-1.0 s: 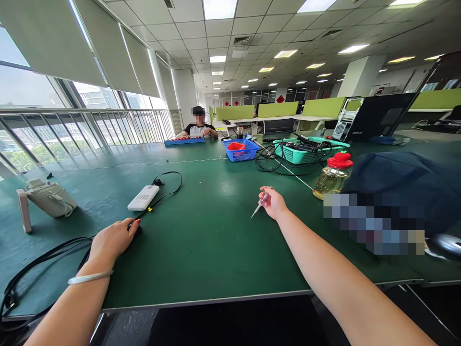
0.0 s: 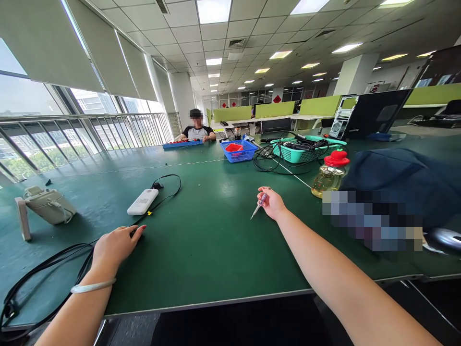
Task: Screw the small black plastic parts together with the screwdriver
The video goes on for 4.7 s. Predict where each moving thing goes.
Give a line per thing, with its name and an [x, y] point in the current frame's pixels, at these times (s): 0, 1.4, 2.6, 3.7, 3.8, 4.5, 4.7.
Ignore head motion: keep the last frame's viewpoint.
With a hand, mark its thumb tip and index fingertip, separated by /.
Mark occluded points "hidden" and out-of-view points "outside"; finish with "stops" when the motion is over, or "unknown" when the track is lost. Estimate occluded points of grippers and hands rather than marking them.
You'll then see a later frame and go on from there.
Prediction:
left hand: [143, 228]/[138, 228] [126, 238]/[119, 231] [139, 230]/[145, 220] [139, 233]/[143, 221] [138, 233]/[143, 222] [138, 233]/[141, 222] [137, 232]/[139, 224]

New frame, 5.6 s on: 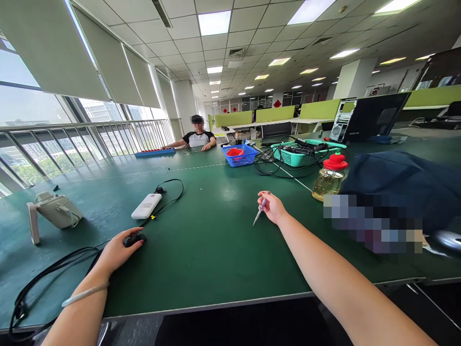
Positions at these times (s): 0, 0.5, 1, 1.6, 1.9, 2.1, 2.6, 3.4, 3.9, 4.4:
slim screwdriver: [260, 210] [259, 210] [250, 204] [249, 205] [248, 205] [245, 211] [238, 237] [249, 209] [245, 206] [246, 210]
black plastic housing: [134, 239] [165, 219] [234, 212] [231, 215] stops
left hand: [142, 239]/[142, 229] [168, 222]/[168, 214] [236, 215]/[240, 206] [232, 219]/[234, 208] stops
right hand: [260, 191]/[261, 195] [259, 189]/[257, 194] [251, 198]/[249, 196] [255, 189]/[248, 205] [254, 192]/[246, 209] [242, 203]/[242, 217] [226, 239]/[236, 239] [239, 202]/[246, 215] [238, 208]/[241, 210] [236, 213]/[242, 214]

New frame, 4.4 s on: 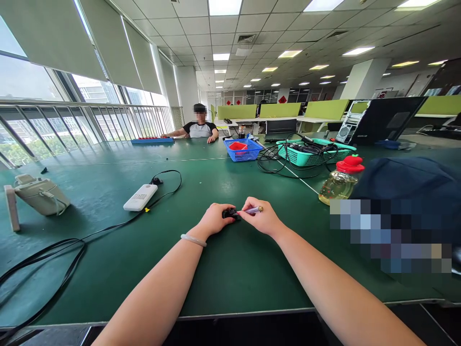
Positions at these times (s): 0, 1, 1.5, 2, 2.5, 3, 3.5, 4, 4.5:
slim screwdriver: [250, 210] [244, 215] [232, 240] [252, 208] [242, 227] [245, 214] [252, 208] stops
right hand: [239, 213]/[245, 214] [236, 217]/[237, 220] [226, 240]/[229, 238] [243, 202]/[248, 212] [233, 220]/[237, 227] [237, 211]/[241, 221] [244, 198]/[247, 212] stops

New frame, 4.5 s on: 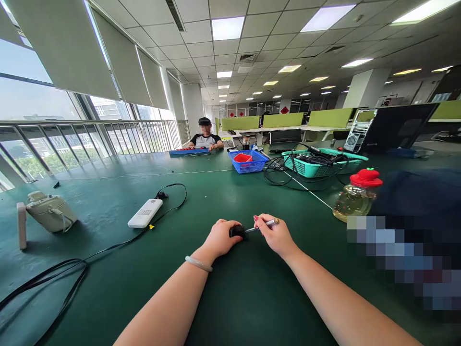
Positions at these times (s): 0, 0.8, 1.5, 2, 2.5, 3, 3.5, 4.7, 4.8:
slim screwdriver: [262, 226] [262, 224] [263, 222] [264, 222] [264, 223] [262, 225] [256, 234] [263, 225] [264, 225]
right hand: [254, 216]/[257, 231] [256, 214]/[256, 226] [261, 209]/[261, 222] [263, 208]/[263, 221] [263, 208]/[264, 221] [258, 213]/[258, 225] [248, 232]/[248, 241] [261, 222]/[259, 228] [262, 223]/[259, 229]

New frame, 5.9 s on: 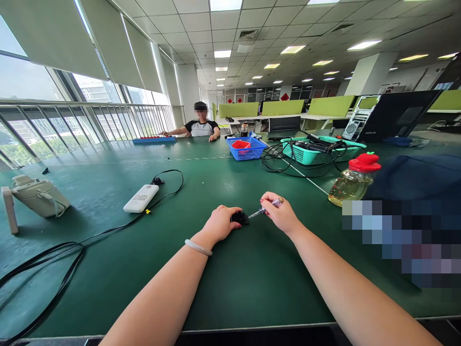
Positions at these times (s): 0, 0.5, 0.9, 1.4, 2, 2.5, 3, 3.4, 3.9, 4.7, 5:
slim screwdriver: [265, 209] [264, 209] [260, 213] [256, 215] [258, 212] [277, 196] [284, 198] [273, 204] [280, 204] [286, 200] [284, 200]
black plastic housing: [239, 218] [239, 219] [238, 218] [237, 217] [238, 215] [236, 217] [236, 217] [239, 220] hidden hidden [136, 236]
small black plastic insert: hidden hidden hidden hidden hidden [265, 207] [266, 207] [249, 216] [252, 220] hidden hidden
flat black plastic cover: hidden hidden hidden hidden hidden [230, 206] hidden hidden hidden hidden [127, 219]
left hand: [239, 225]/[242, 210] [239, 225]/[243, 209] [239, 226]/[242, 209] [241, 224]/[244, 212] [241, 221]/[244, 211] [226, 209]/[231, 199] [225, 212]/[228, 213] [248, 225]/[244, 206] [260, 226]/[257, 215] [162, 231]/[168, 227] [126, 222]/[135, 215]
right hand: [260, 201]/[264, 209] [257, 194]/[263, 210] [253, 202]/[258, 216] [243, 211]/[252, 220] [247, 207]/[253, 215] [278, 183]/[272, 195] [284, 182]/[279, 200] [272, 186]/[270, 205] [281, 185]/[278, 203] [292, 183]/[288, 198] [290, 184]/[287, 198]

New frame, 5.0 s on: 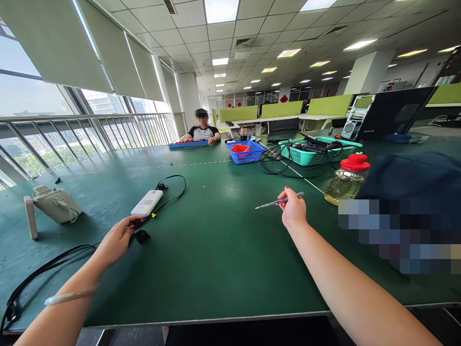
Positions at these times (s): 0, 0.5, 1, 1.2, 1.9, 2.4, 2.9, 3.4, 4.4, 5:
slim screwdriver: [279, 201] [278, 201] [275, 202] [275, 202] [274, 202] [275, 202] [274, 202] [274, 202] [272, 204] [260, 210]
black plastic housing: [142, 236] [142, 236] [142, 236] [142, 236] [142, 236] [142, 236] [145, 235] [147, 233] [240, 217] [241, 218]
flat black plastic cover: [135, 223] [134, 230] hidden hidden hidden [125, 236] hidden hidden hidden hidden
left hand: [135, 225]/[142, 218] [133, 229]/[142, 223] [135, 235]/[143, 230] [136, 234]/[144, 229] [138, 232]/[139, 228] [127, 236]/[128, 229] [148, 234]/[150, 223] [149, 235]/[153, 226] [237, 218]/[246, 209] [242, 222]/[245, 212]
right hand: [284, 185]/[282, 199] [281, 186]/[280, 199] [277, 186]/[276, 199] [276, 187]/[276, 199] [275, 187]/[274, 199] [275, 187]/[274, 199] [275, 187]/[275, 199] [274, 186]/[275, 199] [269, 187]/[268, 202] [254, 199]/[257, 212]

